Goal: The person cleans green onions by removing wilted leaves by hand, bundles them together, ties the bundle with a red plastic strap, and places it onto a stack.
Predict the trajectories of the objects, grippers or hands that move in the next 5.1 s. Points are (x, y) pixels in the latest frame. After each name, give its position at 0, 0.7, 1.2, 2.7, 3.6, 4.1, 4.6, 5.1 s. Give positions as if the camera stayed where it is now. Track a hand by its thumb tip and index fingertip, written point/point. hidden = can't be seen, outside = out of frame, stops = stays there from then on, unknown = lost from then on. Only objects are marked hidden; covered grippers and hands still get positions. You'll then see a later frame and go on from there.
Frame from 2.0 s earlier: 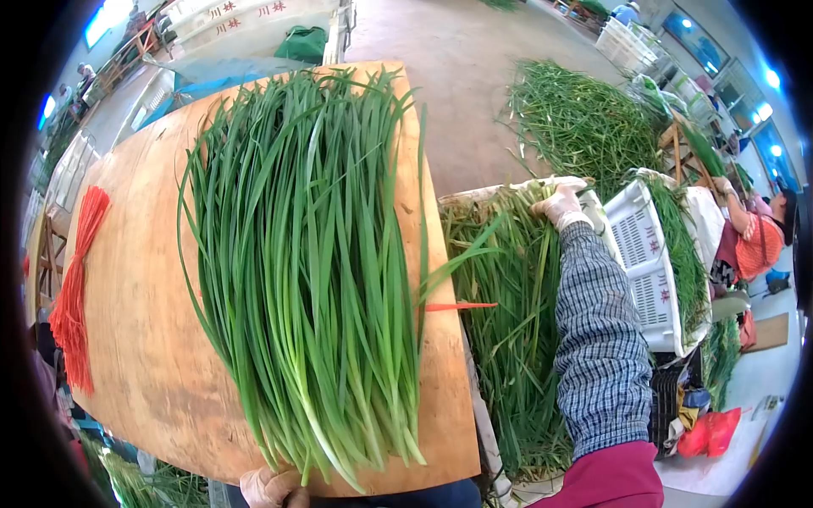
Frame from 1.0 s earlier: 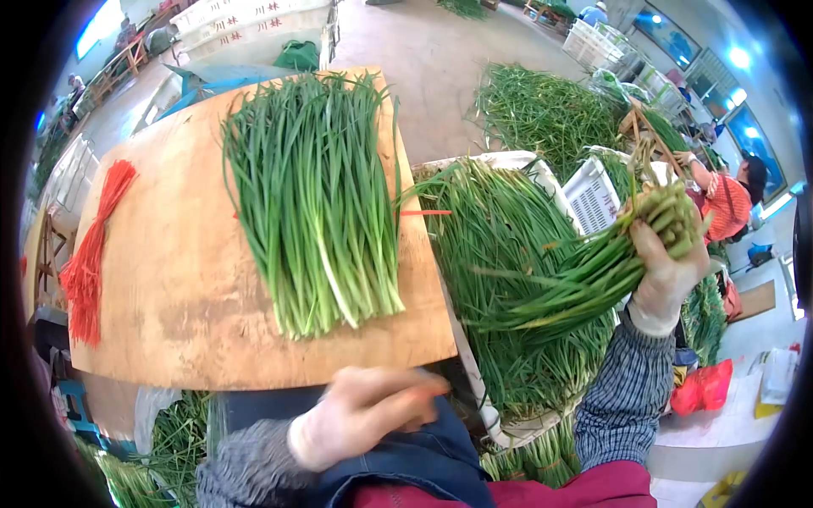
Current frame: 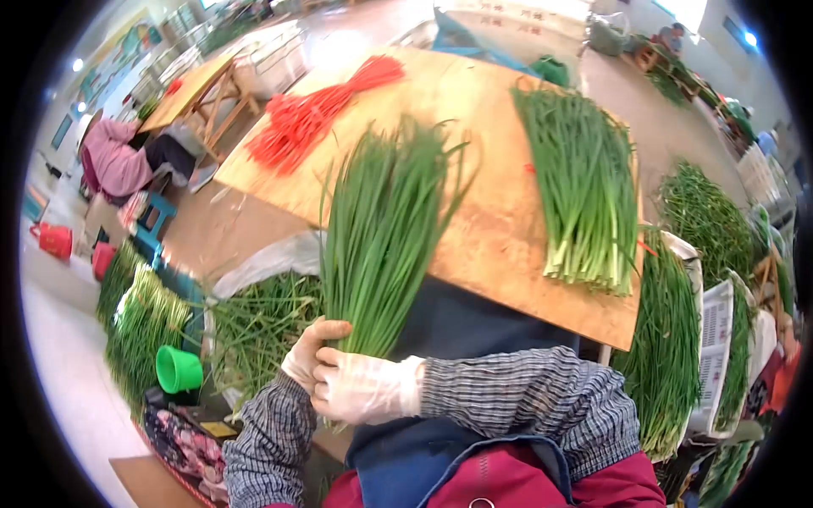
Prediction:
bunch of green onions: (381, 241) (363, 248) (343, 36) (430, 72) (455, 88) (466, 79) (487, 57) (440, 48)
left hand: (337, 323)/(370, 324) (339, 368)/(341, 320) (344, 38)/(355, 14) (358, 371)/(346, 349) (326, 406)/(316, 395) (305, 370)/(293, 344) (292, 381)/(285, 376) (343, 233)/(342, 218)
right hand: (342, 412)/(330, 401) (359, 247)/(351, 234) outside outside outside outside outside outside

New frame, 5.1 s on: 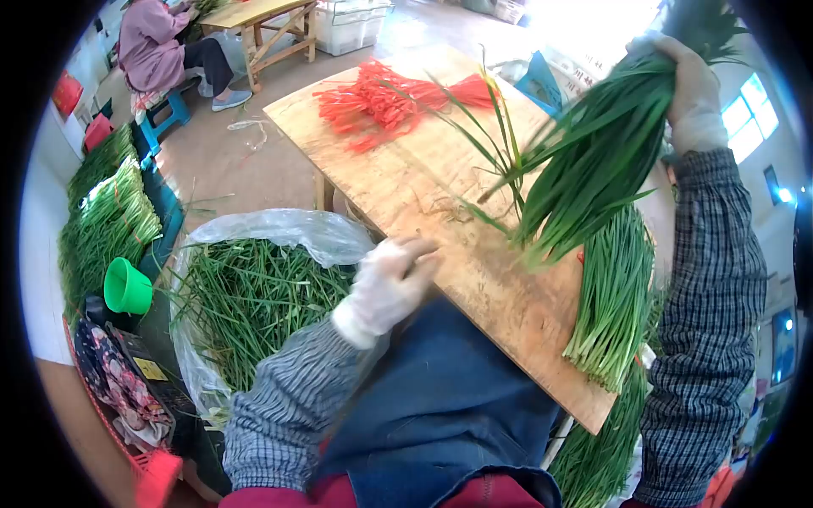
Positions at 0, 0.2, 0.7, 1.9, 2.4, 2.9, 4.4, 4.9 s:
bunch of green onions: (610, 146) (599, 129) (445, 213) (503, 275) (514, 306) (517, 309) (519, 304) (525, 305)
left hand: (433, 263)/(431, 244) (471, 230)/(450, 201) (263, 240)/(278, 252) (405, 256)/(395, 262) (331, 297)/(317, 298) (347, 286)/(352, 272) (241, 322)/(239, 319) (426, 333)/(427, 319)
right hand: (654, 33)/(645, 34) (674, 2)/(659, 1) (580, 110)/(556, 108) (631, 197)/(623, 203) (650, 239)/(640, 241) (651, 247)/(642, 245) (637, 238)/(632, 236) (636, 242)/(631, 241)

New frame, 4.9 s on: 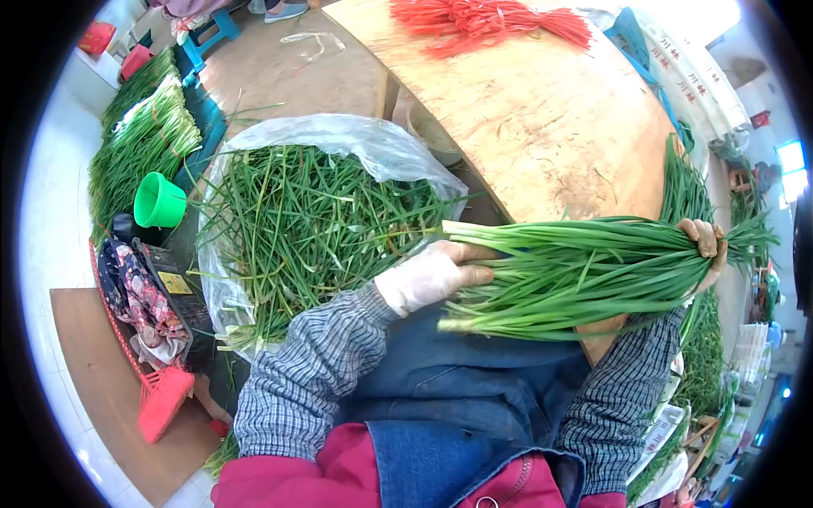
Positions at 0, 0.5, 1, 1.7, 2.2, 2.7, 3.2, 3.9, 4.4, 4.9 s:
bunch of green onions: (597, 271) (589, 262) (584, 252) (599, 259) (574, 231) (564, 213) (524, 224) (535, 221) (526, 226) (520, 228)
left hand: (486, 279)/(488, 261) (454, 235)/(460, 215) (401, 213)/(385, 226) (477, 232)/(475, 233) (410, 215)/(416, 197) (429, 174)/(436, 180) (346, 194)/(354, 201) (414, 198)/(408, 175) (382, 184)/(384, 185) (353, 177)/(352, 186)
right hand: (725, 240)/(722, 236) (723, 232)/(719, 230) (716, 220)/(713, 218) (739, 222)/(735, 219) (693, 179)/(688, 178) (664, 143)/(663, 146) (615, 126)/(611, 130) (641, 146)/(636, 148) (630, 133)/(623, 135) (622, 139)/(617, 141)

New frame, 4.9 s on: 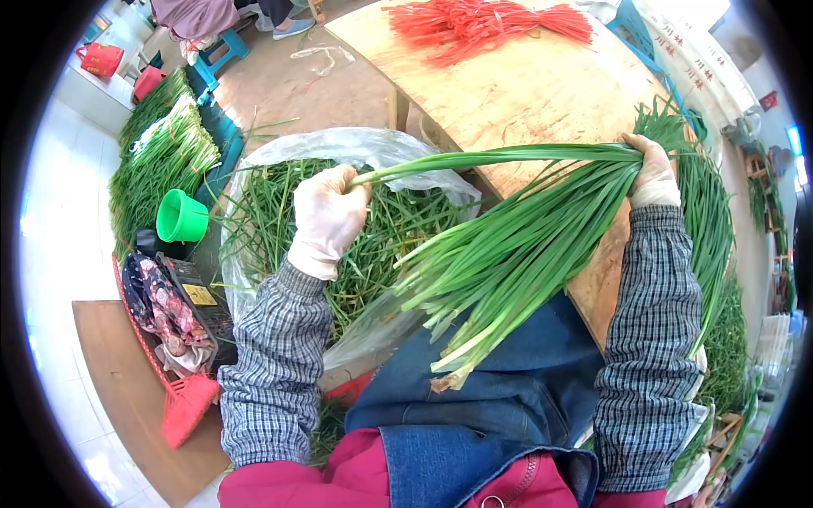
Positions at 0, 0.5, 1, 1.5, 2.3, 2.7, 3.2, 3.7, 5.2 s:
bunch of green onions: (533, 229) (552, 218) (537, 204) (531, 205) (538, 199) (544, 199) (538, 198) stops
left hand: (365, 187)/(365, 195) (343, 250)/(339, 218) (400, 223)/(399, 229) (343, 226)/(341, 232) (443, 219)/(434, 185) (433, 192)/(438, 164) (407, 206)/(418, 184) (317, 258)/(310, 238) (385, 234)/(397, 241)
right hand: (628, 131)/(623, 134) (649, 158)/(643, 157) (634, 144)/(627, 143) (634, 148)/(627, 145) (637, 150)/(631, 148) stops

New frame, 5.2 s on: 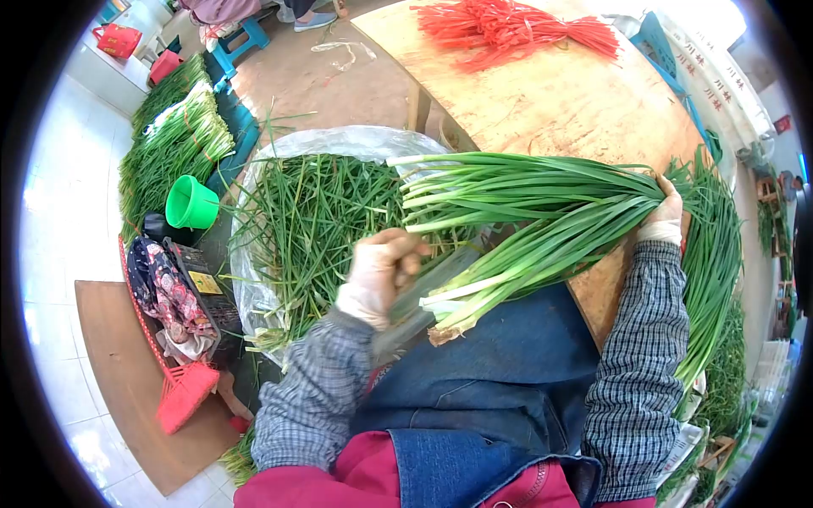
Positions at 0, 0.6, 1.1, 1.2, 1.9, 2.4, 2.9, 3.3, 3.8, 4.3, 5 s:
bunch of green onions: (553, 213) (555, 212) (554, 214) (553, 215) (554, 218) (556, 217) (552, 217) (557, 214) (557, 180) (550, 187) (552, 203)
left hand: (403, 239)/(415, 247) (437, 214)/(444, 206) (427, 232)/(431, 223) (401, 232)/(407, 227) (357, 185)/(359, 183) (427, 194)/(426, 183) (267, 217)/(266, 214) (454, 207)/(445, 205) (267, 205)/(269, 197) (464, 236)/(485, 191) (476, 224)/(490, 190)

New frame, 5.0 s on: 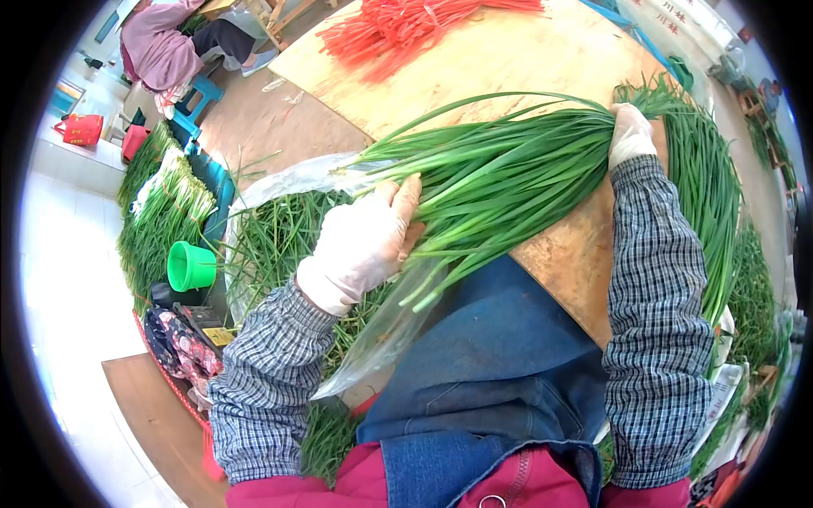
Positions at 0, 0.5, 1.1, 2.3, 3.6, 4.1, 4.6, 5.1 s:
bunch of green onions: (514, 175) (514, 172) (509, 180) (510, 181) (503, 177) (506, 172) (516, 183) (541, 160)
left hand: (412, 226)/(414, 188) (419, 216)/(418, 205) (250, 275)/(246, 265) (388, 253)/(386, 239) (230, 307)/(228, 296) (417, 283)/(421, 263) (465, 288)/(464, 293) (455, 264)/(460, 266)
right hand: (608, 106)/(607, 108) (611, 103)/(606, 112) (618, 105)/(614, 108) (613, 104)/(614, 110) (609, 109)/(612, 108) (611, 107)/(613, 110) (614, 106)/(613, 108) (654, 48)/(639, 44)

